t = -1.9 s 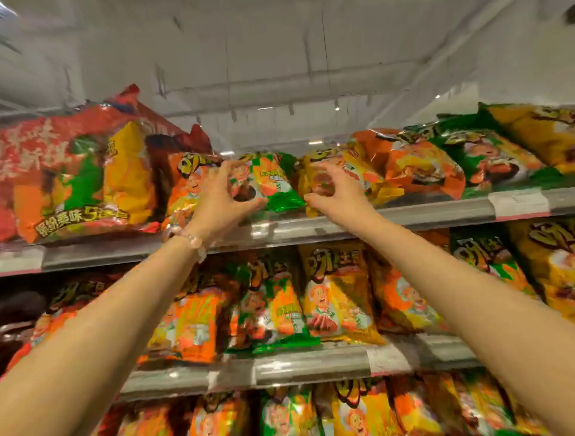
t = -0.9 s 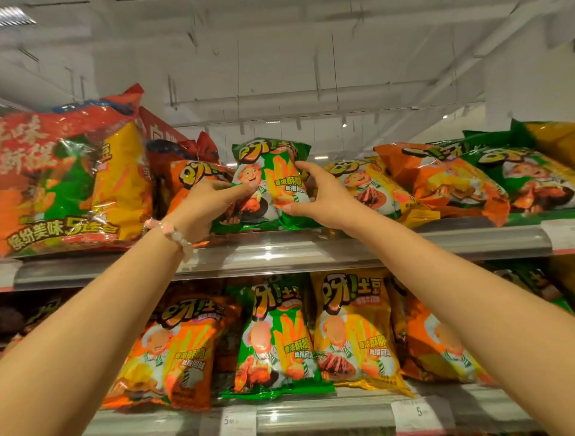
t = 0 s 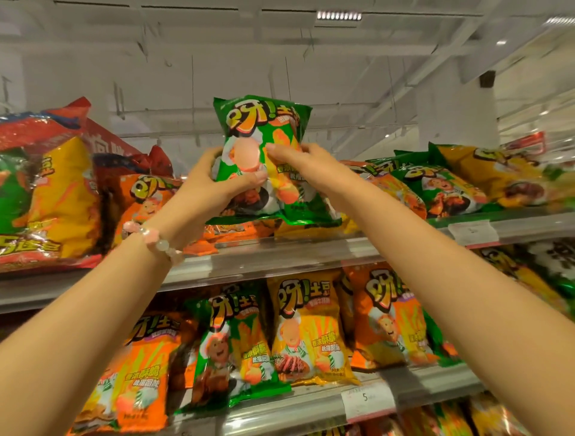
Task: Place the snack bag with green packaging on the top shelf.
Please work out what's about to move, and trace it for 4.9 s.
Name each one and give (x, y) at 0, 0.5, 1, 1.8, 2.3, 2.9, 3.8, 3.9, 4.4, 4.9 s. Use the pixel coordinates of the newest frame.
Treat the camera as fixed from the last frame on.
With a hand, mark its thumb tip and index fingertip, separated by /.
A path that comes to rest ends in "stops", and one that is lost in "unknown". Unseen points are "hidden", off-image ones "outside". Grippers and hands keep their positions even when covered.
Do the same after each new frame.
green snack bag: (268, 160) (369, 145) (450, 146) (456, 153) (436, 138) (367, 152) (371, 156) (377, 156) (446, 156) (488, 161)
orange snack bag: (391, 191) (391, 191) (391, 191) (381, 169) (353, 130) (217, 157) (248, 210) stops
yellow snack bag: (494, 175) (494, 175) (494, 175) (494, 175) (494, 175) (494, 175) (494, 175) (494, 175) (494, 175) (470, 176)
left hand: (265, 170)/(241, 147) (382, 163)/(341, 136) (408, 216)/(382, 159) (401, 201)/(383, 169) (362, 158)/(338, 120) (231, 189)/(192, 153) (259, 192)/(239, 165) (304, 176)/(282, 154) (484, 165)/(420, 156) (514, 167)/(452, 154)
right hand: (266, 145)/(287, 145) (365, 139)/(376, 131) (459, 136)/(461, 126) (469, 140)/(466, 131) (452, 125)/(452, 117) (374, 142)/(389, 137) (381, 143)/(394, 138) (389, 144)/(400, 139) (456, 148)/(453, 144) (514, 164)/(521, 141)

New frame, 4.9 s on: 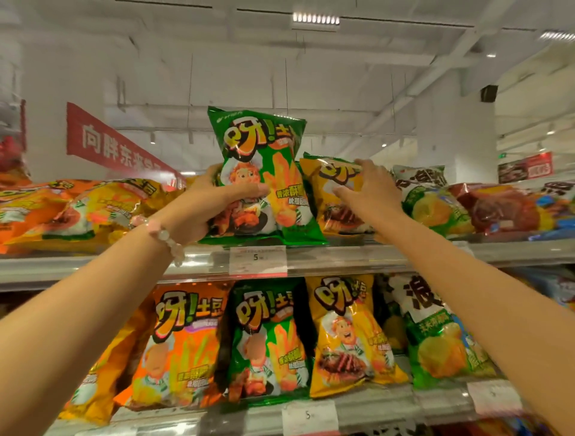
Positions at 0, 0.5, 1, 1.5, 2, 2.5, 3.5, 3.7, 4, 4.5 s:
green snack bag: (261, 177) (259, 180) (200, 171) (91, 170) (90, 190) (166, 188) (350, 172) (348, 187) (341, 197) (345, 199)
yellow snack bag: (337, 193) (341, 196) (318, 160) (211, 174) (196, 207) stops
left hand: (268, 187)/(249, 166) (270, 191)/(252, 171) (192, 181)/(188, 163) (59, 185)/(76, 163) (31, 205)/(66, 178) (131, 206)/(142, 181) (326, 256)/(311, 197) (323, 260)/(303, 202) (322, 261)/(302, 203) (325, 266)/(313, 210)
right hand: (333, 183)/(356, 158) (338, 197)/(366, 190) (308, 158)/(339, 154) (183, 163)/(225, 164) (166, 196)/(220, 195) (176, 145)/(213, 136) (367, 163)/(373, 148) (364, 182)/(373, 165) (359, 191)/(363, 183) (378, 196)/(384, 176)

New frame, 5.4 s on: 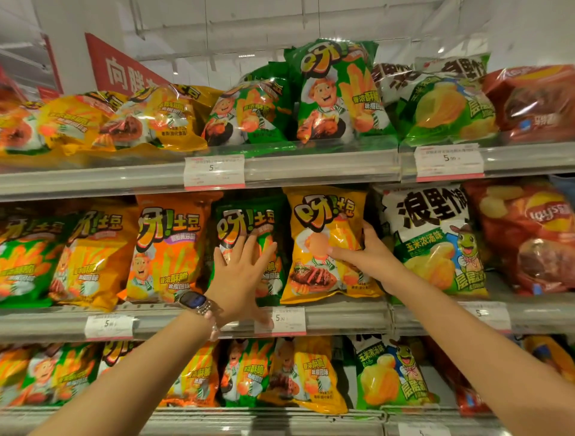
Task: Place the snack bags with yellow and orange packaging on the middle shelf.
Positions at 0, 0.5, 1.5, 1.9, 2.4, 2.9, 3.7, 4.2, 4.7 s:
yellow snack bag: (328, 245) (326, 239) (239, 249) (216, 251) (154, 251) (167, 249) stops
orange snack bag: (168, 249) (168, 249) (162, 246) (136, 246) (73, 252) (84, 253) (82, 260) (90, 258) (64, 257)
green snack bag: (27, 256) (27, 256) (27, 256) (27, 256) (27, 256) (27, 256) (27, 256) (31, 256) (42, 258)
left hand: (272, 319)/(273, 238) (274, 321)/(274, 238) (191, 261)/(136, 220) (152, 256)/(107, 201) (83, 266)/(42, 204) (92, 270)/(48, 211) (69, 292)/(29, 225) (15, 285)/outside (15, 296)/(2, 242)
right hand: (325, 250)/(355, 217) (326, 239)/(361, 213) (229, 252)/(286, 210) (200, 247)/(263, 207) (138, 249)/(199, 216) (145, 258)/(194, 229) (45, 274)/(109, 226) (55, 261)/(116, 221) (1, 264)/(83, 226)

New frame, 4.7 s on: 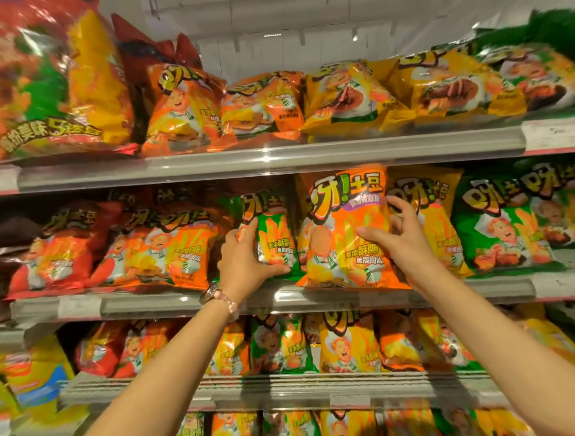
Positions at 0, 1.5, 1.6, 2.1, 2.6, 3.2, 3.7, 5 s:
orange snack bag: (349, 227) (278, 236) (263, 231) stops
green snack bag: (268, 234) (221, 233) (237, 233) (316, 237) (434, 238) outside outside outside
left hand: (291, 267)/(254, 216) (229, 277)/(198, 207) (242, 279)/(210, 207) (302, 242)/(273, 204) (448, 246)/(416, 231) outside/(529, 204) (534, 290)/(521, 210) (546, 299)/(536, 263)
right hand: (358, 231)/(380, 196) (266, 218)/(287, 204) (251, 216)/(278, 198) (313, 244)/(347, 208) (454, 246)/(469, 209) outside outside outside

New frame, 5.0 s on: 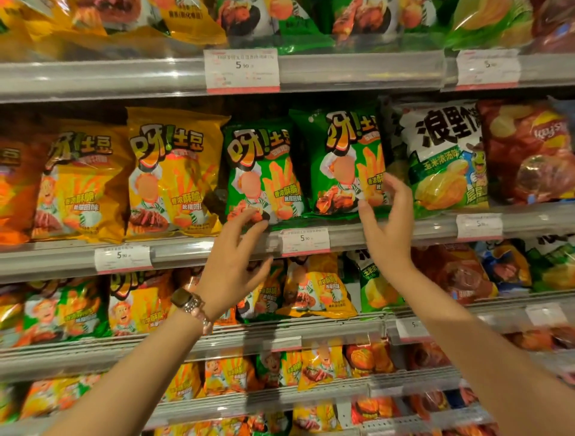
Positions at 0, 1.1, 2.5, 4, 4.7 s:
yellow snack bag: (316, 288) (312, 286) (149, 320) (202, 296) (205, 294)
orange snack bag: (202, 298) (202, 298) (216, 295) (282, 287) (248, 301)
left hand: (272, 255)/(266, 220) (230, 328)/(235, 278) (118, 319)/(128, 293) (190, 285)/(173, 273) (191, 291)/(175, 279)
right hand: (364, 198)/(382, 175) (304, 285)/(332, 261) (204, 294)/(245, 272) (281, 282)/(295, 269) (249, 311)/(262, 290)

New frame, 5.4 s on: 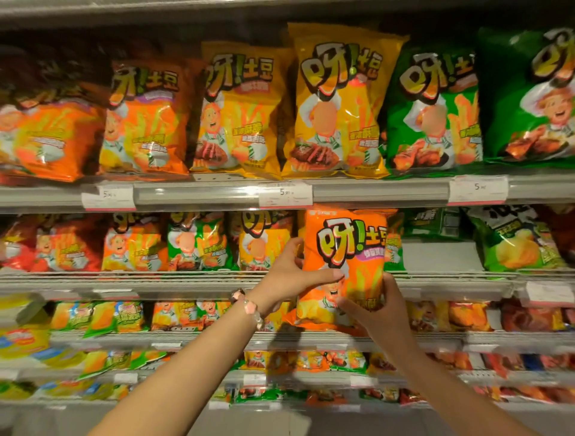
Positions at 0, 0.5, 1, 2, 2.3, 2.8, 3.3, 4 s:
orange snack bag: (341, 268) (250, 274) (149, 271) (109, 270) (112, 273) (168, 255) (194, 246) (199, 240)
green snack bag: (199, 241) (199, 241) (197, 241) (192, 241) (196, 252) (245, 261) stops
left hand: (339, 272)/(312, 236) (253, 279)/(245, 251) (142, 268)/(136, 243) (98, 265)/(86, 256) (100, 267)/(84, 257) (159, 236)/(139, 225) (185, 226)/(169, 231) (199, 256)/(179, 230)
right hand: (338, 301)/(356, 278) (244, 311)/(273, 276) (199, 261)/(204, 246) (180, 229)/(223, 220) (185, 254)/(226, 230) (233, 270)/(271, 255) (231, 278)/(266, 259) (229, 281)/(255, 267)

